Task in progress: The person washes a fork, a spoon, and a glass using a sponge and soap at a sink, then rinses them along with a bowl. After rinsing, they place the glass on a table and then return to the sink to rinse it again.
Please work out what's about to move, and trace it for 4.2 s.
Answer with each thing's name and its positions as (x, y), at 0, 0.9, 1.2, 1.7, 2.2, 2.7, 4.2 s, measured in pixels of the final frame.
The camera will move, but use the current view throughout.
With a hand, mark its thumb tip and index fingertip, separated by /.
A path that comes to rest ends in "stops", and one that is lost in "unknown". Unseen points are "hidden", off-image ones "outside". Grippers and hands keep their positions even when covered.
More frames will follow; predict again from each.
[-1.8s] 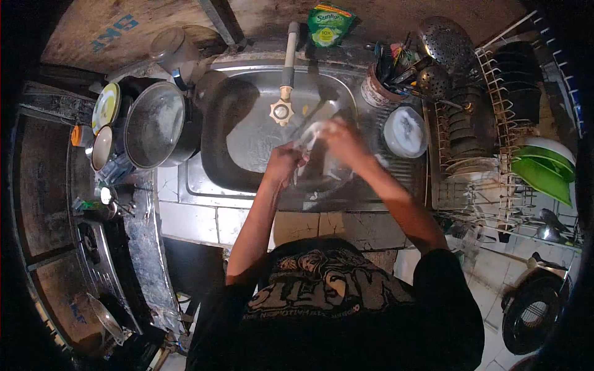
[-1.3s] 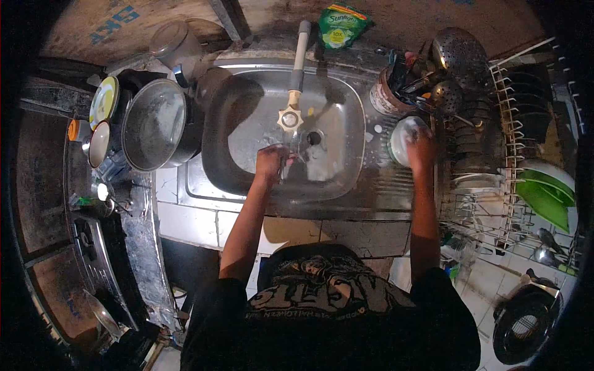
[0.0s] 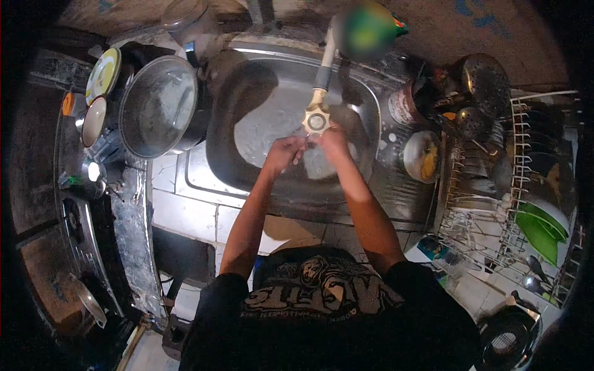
metal spoon: (304, 142) (314, 141) (283, 148) (278, 142) (335, 124) (375, 142) (479, 295)
left hand: (300, 142)/(304, 145) (299, 151)/(300, 155) (266, 158)/(263, 163) (264, 153)/(262, 151) (306, 130)/(309, 124) (302, 133)/(307, 131) (297, 176)/(295, 173)
right hand: (310, 128)/(310, 124) (325, 125)/(323, 126) (298, 137)/(297, 135) (297, 127)/(296, 119) (358, 109)/(352, 109) (408, 134)/(404, 127) (487, 309)/(492, 303)

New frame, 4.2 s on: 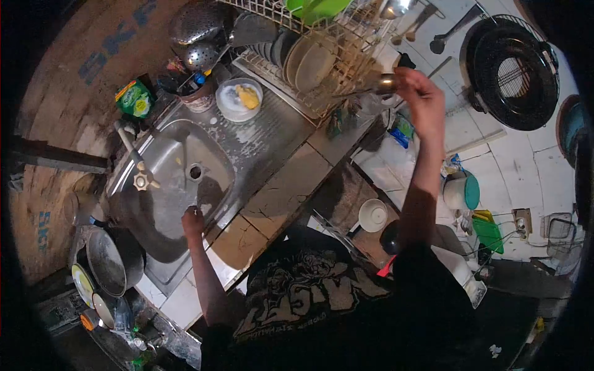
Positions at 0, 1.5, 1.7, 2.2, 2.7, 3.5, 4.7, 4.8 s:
metal spoon: hidden (117, 261) (117, 261) (122, 263) (94, 268) (101, 253) stops
short clear drinking glass: (109, 306) (109, 306) (109, 306) (109, 306) (109, 306) (109, 304) (149, 257) (149, 243)
left hand: (197, 211)/(197, 211) (129, 330)/(126, 327) (114, 326)/(113, 324) (123, 324)/(120, 321) (118, 322)/(115, 321) (114, 309)/(116, 313) (120, 315)/(126, 312) (113, 323)/(119, 320)
right hand: (399, 81)/(396, 72) (114, 273)/(113, 270) (105, 270)/(103, 269) (119, 260)/(120, 258) (95, 256)/(94, 255) (169, 236)/(173, 226) (172, 256)/(178, 256) (173, 246)/(180, 247)

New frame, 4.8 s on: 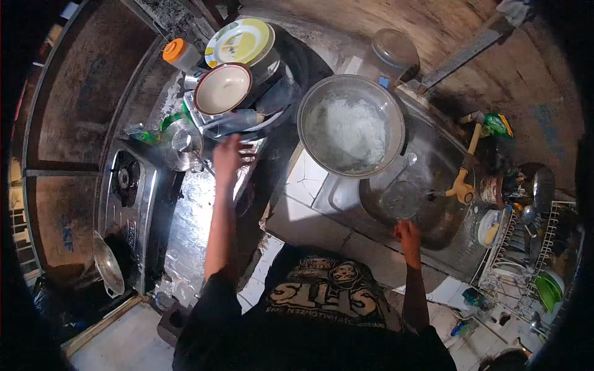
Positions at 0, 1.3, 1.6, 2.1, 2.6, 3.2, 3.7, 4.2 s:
short clear drinking glass: (402, 200) (432, 170) stops
cream bowl with red rim: (223, 89) (203, 125) (284, 214) (396, 199) (395, 177) (396, 172) stops
tall clear plastic cup: (236, 121) (236, 121) (236, 121) (236, 121) (241, 119) (318, 211) (427, 202) (434, 205)
left hand: (235, 133)/(243, 140) (173, 146)/(177, 147) (248, 215)/(252, 210) (261, 158)/(259, 155) (230, 123)/(223, 121) (305, 226)/(316, 218) (255, 115)/(251, 102) (278, 102)/(276, 99)
right hand: (399, 224)/(396, 229) (363, 213)/(357, 210) (324, 221)/(323, 213) (407, 216)/(403, 211) (400, 196)/(408, 193) (349, 241)/(358, 204) (415, 216)/(438, 198) (425, 206)/(447, 205)

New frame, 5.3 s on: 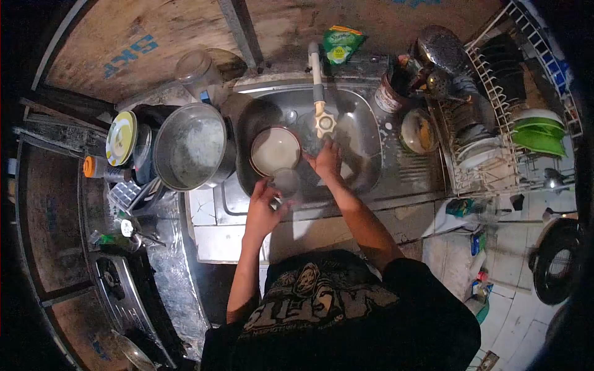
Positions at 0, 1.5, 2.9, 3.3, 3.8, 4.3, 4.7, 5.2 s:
tall clear plastic cup: (284, 186) (315, 143) (319, 148) (318, 148) (320, 172) (320, 163) (333, 151) (318, 150)
left hand: (288, 202)/(277, 196) (305, 152)/(296, 123) (279, 179)/(260, 150) (277, 177)/(257, 150) (273, 177)/(254, 152) (274, 180)/(256, 154) (279, 181)/(264, 153) (278, 182)/(261, 156)
right hand: (307, 155)/(325, 136) (318, 160)/(327, 131) (315, 153)/(329, 130) (315, 155)/(328, 134) (339, 169)/(323, 155) (334, 140)/(328, 146) (350, 138)/(345, 134) (316, 157)/(320, 129)

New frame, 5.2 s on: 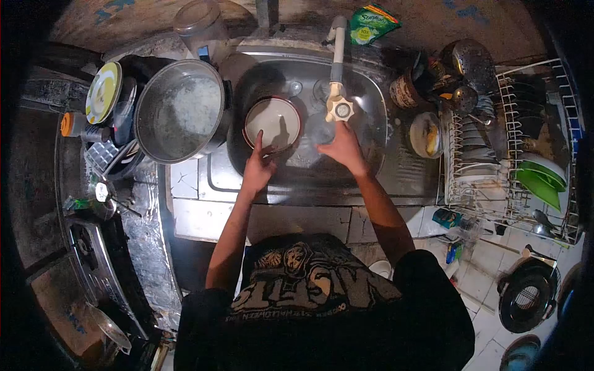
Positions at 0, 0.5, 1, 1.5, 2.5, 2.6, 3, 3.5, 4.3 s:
yellow dish sponge: (432, 138) (432, 138) (432, 138) (432, 138) (422, 131) (421, 130) (435, 145) (433, 127) (430, 139)
tall clear plastic cup: (326, 136) (326, 135) (327, 133) (310, 160) (324, 179) (326, 180) (327, 180) (343, 175) (359, 166)
left hand: (274, 162)/(259, 131) (275, 162)/(264, 128) (301, 157)/(293, 123) (314, 133)/(322, 140) (320, 173)/(322, 171) (322, 175)/(324, 172) (328, 179)/(325, 172) (348, 194)/(334, 157) (363, 188)/(347, 150)
right hand: (322, 143)/(333, 113) (322, 139)/(340, 115) (320, 141)/(334, 121) (397, 133)/(398, 133) (421, 136)/(420, 129) (419, 136)/(419, 123) (440, 126)/(433, 122) (429, 123)/(431, 121) (434, 129)/(430, 128)

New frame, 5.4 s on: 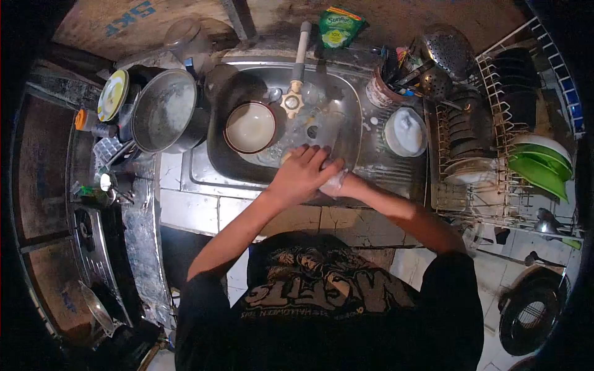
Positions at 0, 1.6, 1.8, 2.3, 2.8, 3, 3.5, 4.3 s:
yellow dish sponge: (289, 159) (315, 183) (322, 183) (336, 158) (358, 119) (296, 133) (300, 119) (312, 113)
tall clear plastic cup: (317, 173) (296, 183) (310, 182) (325, 179) (303, 141) (293, 117) (287, 117) (305, 121)
left hand: (318, 184)/(341, 162) (296, 200)/(317, 176) (303, 200)/(327, 178) (316, 200)/(335, 163) (314, 153)/(309, 102) (276, 90)/(299, 86) (263, 84)/(296, 85) (267, 76)/(312, 78)
right hand: (312, 184)/(307, 174) (314, 182)/(308, 182) (321, 184)/(312, 179) (324, 180)/(317, 178) (362, 131)/(347, 104) (306, 147)/(299, 125) (302, 136)/(290, 113) (299, 115)/(290, 92)

